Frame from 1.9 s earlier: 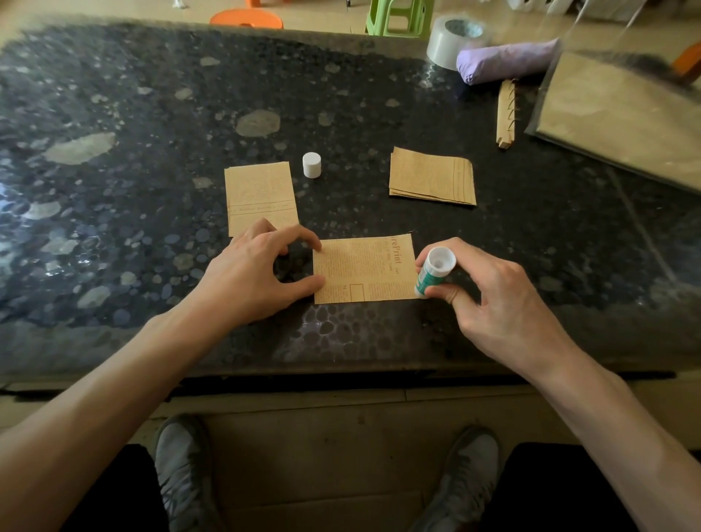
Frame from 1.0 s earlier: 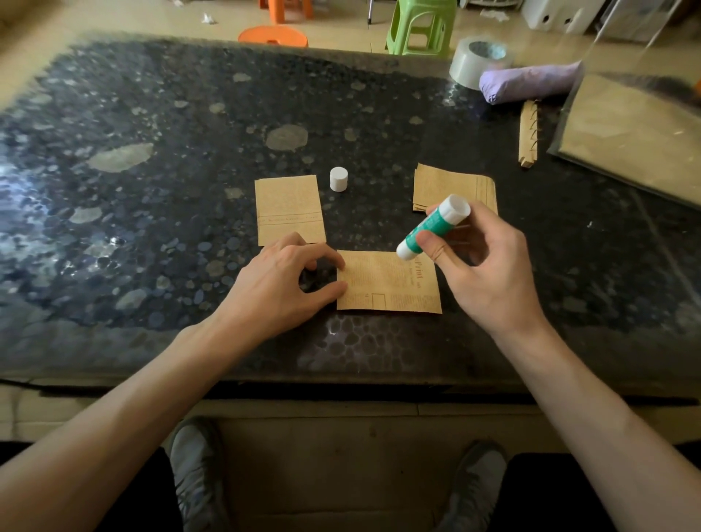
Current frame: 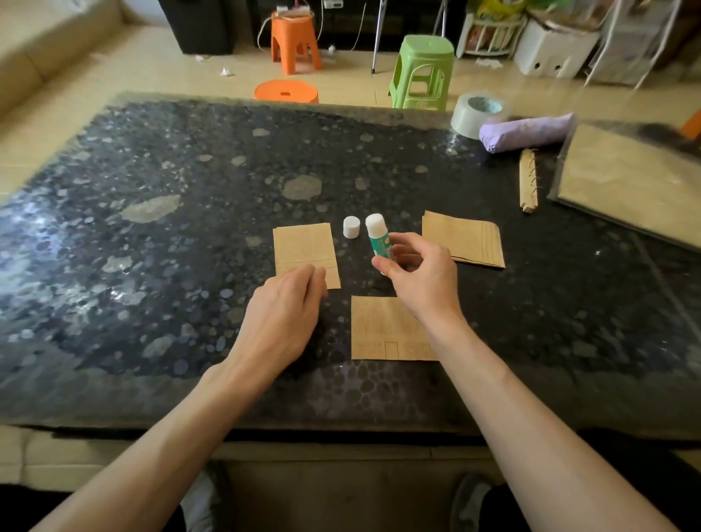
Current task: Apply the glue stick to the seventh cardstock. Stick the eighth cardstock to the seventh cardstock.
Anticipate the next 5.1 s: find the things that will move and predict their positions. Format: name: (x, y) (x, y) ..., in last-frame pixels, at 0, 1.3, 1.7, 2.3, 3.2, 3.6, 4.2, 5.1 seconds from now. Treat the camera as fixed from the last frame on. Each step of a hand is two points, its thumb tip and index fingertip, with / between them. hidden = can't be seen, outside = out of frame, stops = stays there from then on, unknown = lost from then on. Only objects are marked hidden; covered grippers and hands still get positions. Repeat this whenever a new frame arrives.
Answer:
brown printed cardstock: (306, 253) (317, 238) (395, 282) (413, 314) (403, 322) stops
left hand: (317, 269)/(312, 301) (307, 244)/(310, 235) (351, 270)/(353, 254) (334, 291)/(336, 281) (340, 303)/(344, 288) (359, 322)/(359, 299) (365, 328)/(363, 299) (358, 314)/(359, 296)
right hand: (375, 255)/(385, 235) (413, 280)/(429, 246) (428, 285)/(419, 274) (437, 300)/(448, 297) (426, 304)/(432, 291) (426, 304)/(433, 295) stops

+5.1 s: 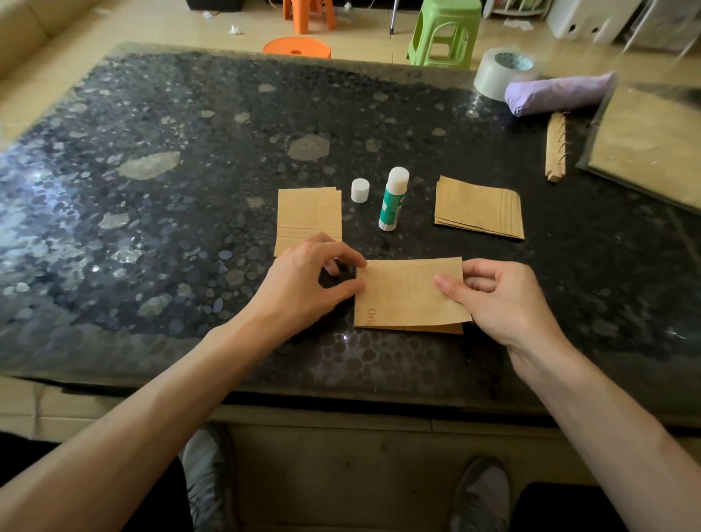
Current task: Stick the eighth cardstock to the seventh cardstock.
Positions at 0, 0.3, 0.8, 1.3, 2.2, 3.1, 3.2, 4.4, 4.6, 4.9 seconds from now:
brown printed cardstock: (411, 293) (410, 293) (410, 294) (410, 294) (403, 296) (406, 298) (406, 297) (408, 307) (410, 309) (416, 308)
left hand: (363, 282)/(365, 263) (340, 263)/(356, 247) (364, 289)/(365, 264) (370, 294)/(367, 269) (369, 305)/(368, 269) (379, 310)/(373, 238) (385, 315)/(378, 228) (384, 321)/(381, 243) (384, 321)/(382, 254) (384, 323)/(384, 255)
right hand: (435, 273)/(446, 265) (435, 275)/(449, 267) (435, 275)/(446, 266) (434, 275)/(445, 268) (390, 307)/(382, 286) (448, 277)/(472, 242) (442, 276)/(464, 242) (411, 314)/(423, 244) (416, 308)/(424, 245) (436, 279)/(429, 244)

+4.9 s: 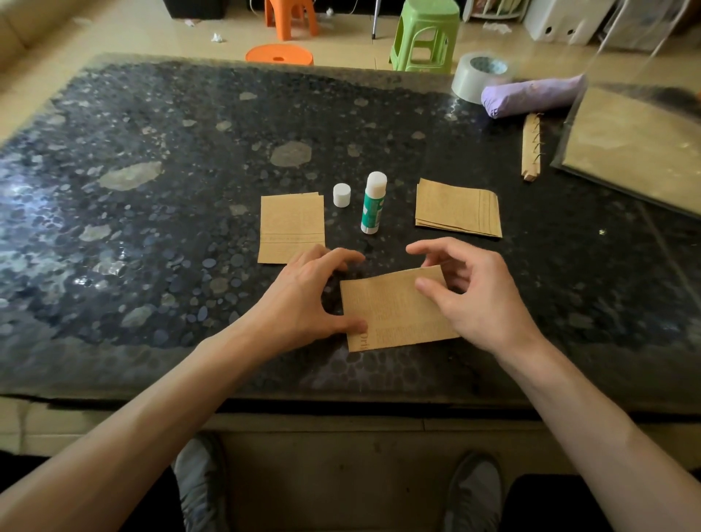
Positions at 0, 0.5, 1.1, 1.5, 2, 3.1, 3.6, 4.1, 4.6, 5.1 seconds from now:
brown printed cardstock: (398, 308) (392, 289) (398, 306) (391, 305) (389, 301) (392, 300) (390, 296) (385, 284) (384, 294) (392, 289)
left hand: (368, 324)/(365, 258) (362, 268)/(364, 266) (373, 273)/(380, 267) (370, 269)/(376, 267) (361, 263)/(367, 262) (375, 272)/(375, 274) (358, 267)/(366, 266) (343, 260)/(357, 256) (373, 276)/(372, 277) (364, 275)/(369, 277)
right hand: (416, 280)/(408, 245) (414, 266)/(417, 239) (387, 270)/(388, 271) (397, 267)/(398, 268) (416, 263)/(416, 259) (387, 267)/(388, 268) (406, 261)/(408, 267) (425, 257)/(428, 251) (389, 271)/(394, 268) (396, 270)/(403, 268)

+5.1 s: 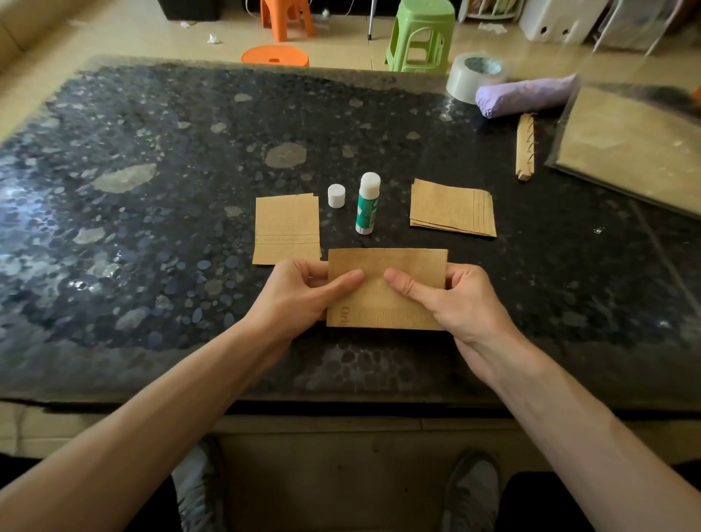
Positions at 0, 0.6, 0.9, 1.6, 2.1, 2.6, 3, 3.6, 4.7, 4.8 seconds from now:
brown printed cardstock: (387, 289) (374, 280) (379, 275) (378, 282) (368, 275) (366, 284) (386, 277) (376, 276) stops
left hand: (359, 275)/(364, 278) (347, 265)/(352, 268) (343, 261)/(348, 260) (361, 276)/(358, 268) (351, 270)/(349, 263) (362, 274)/(357, 270) (367, 279)/(367, 276) (358, 276)/(354, 271) (365, 285)/(363, 285) (366, 285)/(365, 287)
right hand: (390, 270)/(398, 268) (409, 264)/(414, 259) (410, 258)/(416, 252) (390, 271)/(397, 266) (408, 267)/(410, 263) (381, 279)/(388, 268) (383, 279)/(396, 270) (390, 274)/(401, 265) (381, 280)/(390, 273) (380, 282)/(389, 279)

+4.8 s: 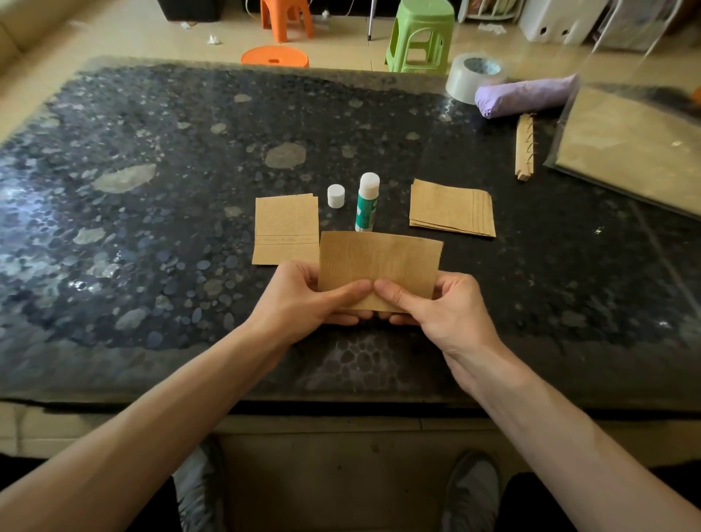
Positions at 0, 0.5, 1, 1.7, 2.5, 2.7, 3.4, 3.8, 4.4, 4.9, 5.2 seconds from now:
brown printed cardstock: (379, 272) (381, 266) (379, 252) (385, 264) (380, 260) (381, 259) (381, 248) (376, 246) (473, 214) (457, 207) (455, 208)
left hand: (365, 285)/(365, 287) (356, 278)/(359, 280) (342, 266)/(353, 272) (366, 288)/(366, 286) (365, 294)/(366, 300) (365, 290)/(366, 297) (348, 268)/(352, 278) (341, 268)/(346, 275) (373, 251)/(377, 258) (356, 253)/(359, 238) (304, 269)/(302, 227)
right hand: (379, 282)/(389, 279) (397, 270)/(400, 262) (413, 266)/(414, 260) (381, 280)/(388, 280) (377, 293)/(384, 287) (384, 284)/(389, 281) (411, 267)/(412, 263) (415, 270)/(417, 267) (510, 238)/(503, 235) (498, 213)/(502, 215) (499, 225)/(510, 212)

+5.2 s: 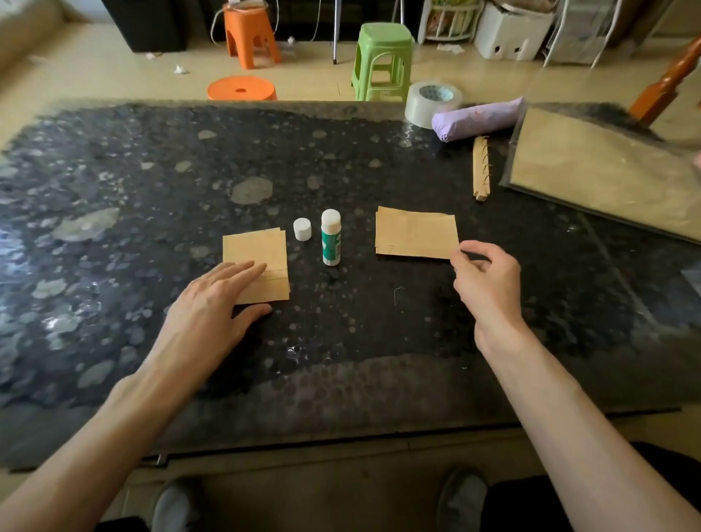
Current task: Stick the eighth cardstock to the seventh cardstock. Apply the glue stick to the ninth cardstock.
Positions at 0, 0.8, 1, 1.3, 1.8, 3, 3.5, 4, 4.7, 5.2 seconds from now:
green and white glue stick: (331, 238) (331, 238) (331, 238) (331, 238) (331, 238) (353, 265) (323, 308) (319, 315) stops
brown lined cardstock: (256, 265) (316, 325) (334, 328) (342, 327) (355, 334) stops
left hand: (271, 307)/(267, 265) (334, 320)/(343, 322) (335, 333)/(352, 315) (320, 342)/(324, 305) (325, 352)/(318, 302) (316, 356)/(304, 303) (320, 361)/(310, 304) stops
right hand: (457, 249)/(466, 235) (340, 305)/(340, 305) (359, 309)/(355, 298) (375, 307)/(363, 287) (376, 314)/(369, 278) (338, 280)/(344, 259) (312, 329)/(301, 298) (311, 340)/(310, 311) (312, 343)/(300, 305) (311, 340)/(306, 309)

